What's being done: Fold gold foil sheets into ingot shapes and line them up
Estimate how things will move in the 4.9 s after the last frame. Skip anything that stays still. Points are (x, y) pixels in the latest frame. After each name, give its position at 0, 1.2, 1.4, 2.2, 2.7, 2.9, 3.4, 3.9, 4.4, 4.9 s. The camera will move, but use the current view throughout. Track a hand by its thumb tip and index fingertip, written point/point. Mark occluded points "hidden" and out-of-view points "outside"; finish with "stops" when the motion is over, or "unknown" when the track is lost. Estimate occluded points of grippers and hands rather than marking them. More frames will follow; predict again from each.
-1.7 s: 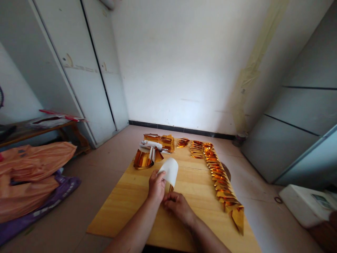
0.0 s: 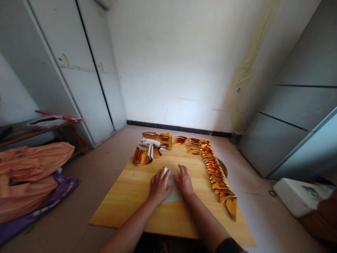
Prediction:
gold foil sheet with white back: (173, 185) (171, 183) (173, 181) (171, 178) stops
left hand: (170, 187)/(170, 170) (168, 189)/(170, 188) (169, 181)/(168, 183) (168, 178)/(165, 165) (168, 178)/(167, 169) (167, 177)/(167, 171) (167, 175)/(165, 169) (167, 175)/(164, 170) (167, 175)/(166, 174) (168, 182)/(168, 176)
right hand: (176, 176)/(177, 166) (178, 191)/(175, 194) (179, 188)/(175, 183) (177, 174)/(178, 173) (177, 175)/(178, 173) (177, 175)/(178, 173) (177, 174)/(178, 173) (177, 174)/(178, 174) (176, 176)/(175, 174) (174, 181)/(176, 180)

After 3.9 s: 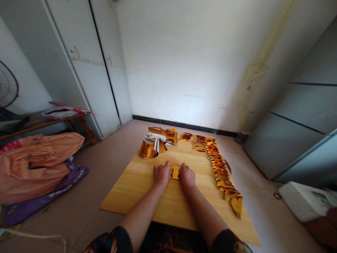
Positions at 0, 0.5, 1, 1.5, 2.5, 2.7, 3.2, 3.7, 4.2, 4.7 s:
left hand: (171, 169)/(169, 164) (172, 169)/(171, 168) (173, 176)/(173, 171) (169, 177)/(173, 170) (169, 179)/(172, 170) (170, 181)/(172, 170) (172, 175)/(172, 176) (170, 169)/(172, 165) (170, 170)/(172, 165) (171, 170)/(173, 172)
right hand: (181, 169)/(182, 169) (180, 171)/(180, 169) (179, 175)/(180, 175) (183, 177)/(181, 172) (181, 182)/(180, 179) (181, 180)/(180, 178) (182, 178)/(180, 178) (183, 169)/(182, 169) (183, 170)/(183, 171) (182, 171)/(181, 172)

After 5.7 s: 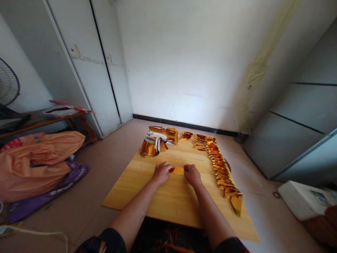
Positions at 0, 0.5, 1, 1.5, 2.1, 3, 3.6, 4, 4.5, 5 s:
right hand: (188, 173)/(184, 169) (188, 172)/(185, 169) (188, 175)/(184, 166) (186, 175)/(184, 175) (186, 171)/(188, 173) (185, 169)/(184, 169) (182, 172)/(183, 171) (180, 169)/(178, 171) (178, 172)/(179, 171) (186, 172)/(181, 173)

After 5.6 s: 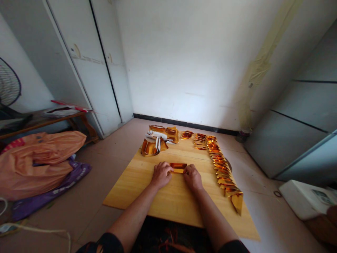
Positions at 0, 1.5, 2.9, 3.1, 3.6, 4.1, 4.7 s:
gold foil sheet with white back: (178, 168) (178, 173) (177, 175) (177, 177) stops
left hand: (170, 174)/(173, 171) (167, 175)/(172, 174) (172, 176)/(172, 171) (171, 175)/(172, 169) (173, 175)/(174, 175) (174, 174)/(175, 177) (174, 184)/(175, 177)
right hand: (187, 173)/(183, 173) (187, 177)/(184, 178) (183, 170)/(181, 169) (181, 172)/(179, 173) (183, 178)/(181, 177) (190, 179)/(185, 175) (183, 184)/(180, 183)

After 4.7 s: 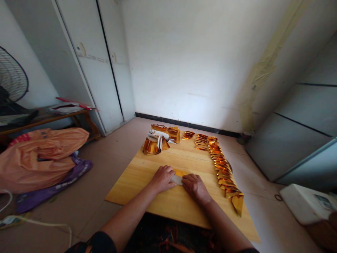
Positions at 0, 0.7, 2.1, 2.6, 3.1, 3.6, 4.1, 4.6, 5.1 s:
right hand: (184, 184)/(181, 183) (184, 183)/(182, 184) (181, 169)/(178, 168) (177, 172)/(178, 170) (193, 173)/(190, 170) (183, 181)/(182, 184) (184, 179)/(183, 183) (184, 183)/(182, 185) (183, 178)/(183, 180)

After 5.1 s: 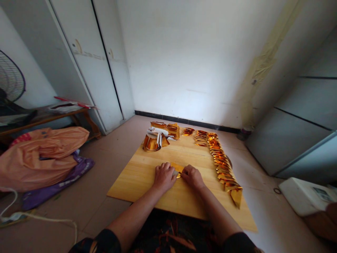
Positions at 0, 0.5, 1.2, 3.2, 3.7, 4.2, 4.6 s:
left hand: (175, 175)/(174, 172) (174, 176)/(175, 171) (178, 176)/(175, 171) (168, 180)/(174, 180) (172, 177)/(172, 180) stops
right hand: (183, 173)/(183, 175) (183, 173)/(184, 174) (185, 173)/(183, 173) (176, 175)/(177, 177) stops

